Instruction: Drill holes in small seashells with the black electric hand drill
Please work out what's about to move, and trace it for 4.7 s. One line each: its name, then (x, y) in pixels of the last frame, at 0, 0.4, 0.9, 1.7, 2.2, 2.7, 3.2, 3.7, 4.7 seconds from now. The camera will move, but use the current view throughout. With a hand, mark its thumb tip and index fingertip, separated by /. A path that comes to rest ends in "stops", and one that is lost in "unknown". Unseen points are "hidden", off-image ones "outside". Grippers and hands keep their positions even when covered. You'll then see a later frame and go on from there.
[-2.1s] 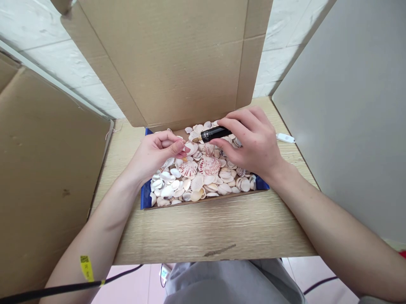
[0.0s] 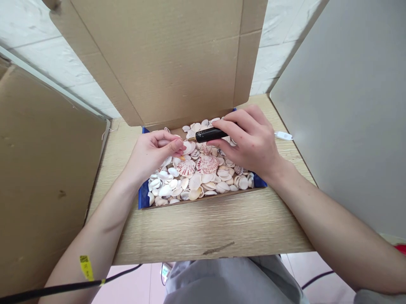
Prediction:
black electric hand drill: (214, 133) (214, 131) (216, 137) (213, 134) (213, 143) (213, 145) (213, 144) (213, 142) (213, 140)
small white seashell: (181, 143) (180, 142) (179, 140) (180, 142) (183, 141) (182, 143) (182, 142) (183, 139) (176, 136)
left hand: (186, 141)/(182, 143) (185, 140)/(182, 145) (183, 141)/(178, 141) (184, 140)/(182, 146) (186, 143)/(181, 140) (187, 146)/(185, 139) (186, 145)/(185, 138) (186, 143)/(185, 133) (176, 129)/(179, 129)
right hand: (209, 142)/(211, 127) (211, 137)/(213, 124) (207, 142)/(217, 134) (207, 143)/(212, 128) (203, 152)/(217, 144) (203, 152)/(215, 146) (202, 151)/(213, 144) (204, 149)/(213, 140) (205, 147)/(214, 139)

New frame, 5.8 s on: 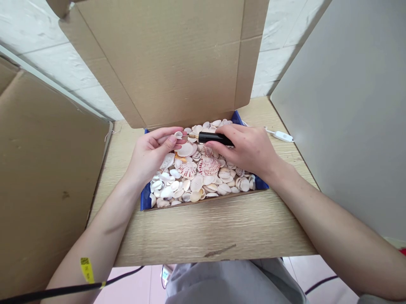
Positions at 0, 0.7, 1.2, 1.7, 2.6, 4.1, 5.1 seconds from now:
small white seashell: (178, 135) (181, 140) (183, 145) (181, 142) (184, 144) (178, 139) (180, 141)
left hand: (181, 136)/(183, 130) (187, 142)/(185, 139) (191, 148)/(190, 140) (187, 145)/(188, 137) (191, 148)/(190, 141) (184, 142)/(184, 133) (187, 144)/(188, 135)
right hand: (208, 143)/(217, 137) (212, 139)/(214, 127) (216, 135)/(212, 127) (212, 141)/(219, 140) (212, 138)/(216, 130) (210, 144)/(215, 131) (212, 143)/(218, 136)

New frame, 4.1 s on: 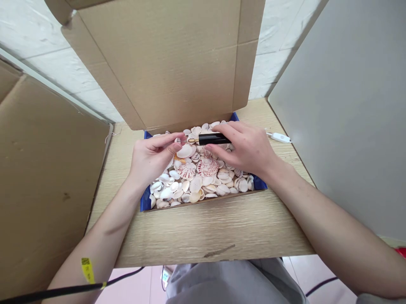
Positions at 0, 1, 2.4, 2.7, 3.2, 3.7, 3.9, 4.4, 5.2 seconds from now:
black electric hand drill: (216, 139) (217, 141) (212, 142) stops
small white seashell: (178, 140) (179, 143) (184, 147) (183, 147) (184, 146) (186, 144) (186, 143) (186, 143) (183, 141)
left hand: (183, 143)/(183, 135) (186, 146)/(187, 136) (191, 150)/(192, 145) (191, 152)/(192, 145) (191, 152)/(192, 141) (189, 145)/(192, 139) (188, 142)/(192, 140) (190, 147)/(191, 137) (190, 146)/(188, 136)
right hand: (209, 145)/(214, 133) (211, 144)/(216, 138) (209, 148)/(209, 136) (208, 152)/(208, 137) (205, 154)/(209, 140) (206, 151)/(210, 139) stops

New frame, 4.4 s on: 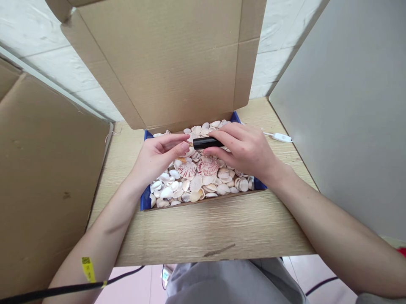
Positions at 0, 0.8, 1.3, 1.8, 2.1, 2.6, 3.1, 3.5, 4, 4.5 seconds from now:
black electric hand drill: (211, 142) (211, 141) (213, 138) (216, 134) stops
small white seashell: (186, 143) (183, 140) (180, 138) (175, 135) (178, 137) (178, 136) (178, 136) (179, 136) (179, 139) (180, 141)
left hand: (190, 146)/(191, 137) (191, 146)/(189, 135) (187, 144)/(185, 133) (182, 140)/(180, 130) (185, 142)/(182, 128) (184, 141)/(181, 127) (184, 140)/(182, 129) (184, 140)/(182, 130) (185, 141)/(183, 133) (187, 143)/(185, 135)
right hand: (206, 151)/(211, 138) (206, 149)/(212, 136) (208, 146)/(214, 133) (208, 142)/(214, 130) (208, 142)/(213, 130) (209, 141)/(214, 130) (209, 141)/(214, 130) (209, 141)/(214, 130) (209, 143)/(214, 131) (212, 141)/(214, 131)

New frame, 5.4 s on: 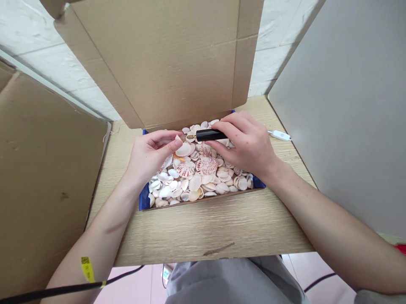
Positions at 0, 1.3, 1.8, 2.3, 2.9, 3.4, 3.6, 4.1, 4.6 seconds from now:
left hand: (184, 140)/(183, 134) (183, 141)/(183, 133) (184, 141)/(184, 133) (185, 141)/(183, 136) (184, 144)/(182, 138) (175, 133)/(178, 133) (174, 132)/(177, 133) (180, 139)/(178, 128) (180, 140)/(179, 134)

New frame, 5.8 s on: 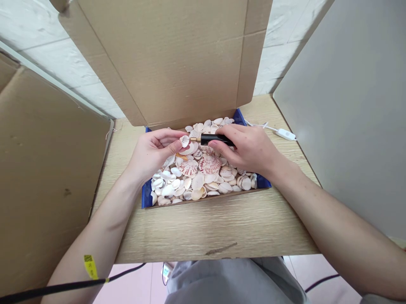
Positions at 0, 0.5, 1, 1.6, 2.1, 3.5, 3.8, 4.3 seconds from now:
black electric hand drill: (218, 140) (216, 139) (215, 136) (219, 131) stops
small white seashell: (185, 141) (181, 139) (181, 140) (176, 133) (176, 133) (181, 137) stops
left hand: (188, 142)/(187, 135) (184, 140)/(185, 131) (184, 139)/(187, 133) (181, 136)/(180, 125) (179, 134)/(179, 126) (185, 139)/(185, 132) stops
right hand: (211, 142)/(217, 140) (209, 144)/(214, 137) (209, 143)/(211, 131) (212, 136)/(214, 126) (212, 137)/(214, 126) (215, 135)/(214, 126) stops

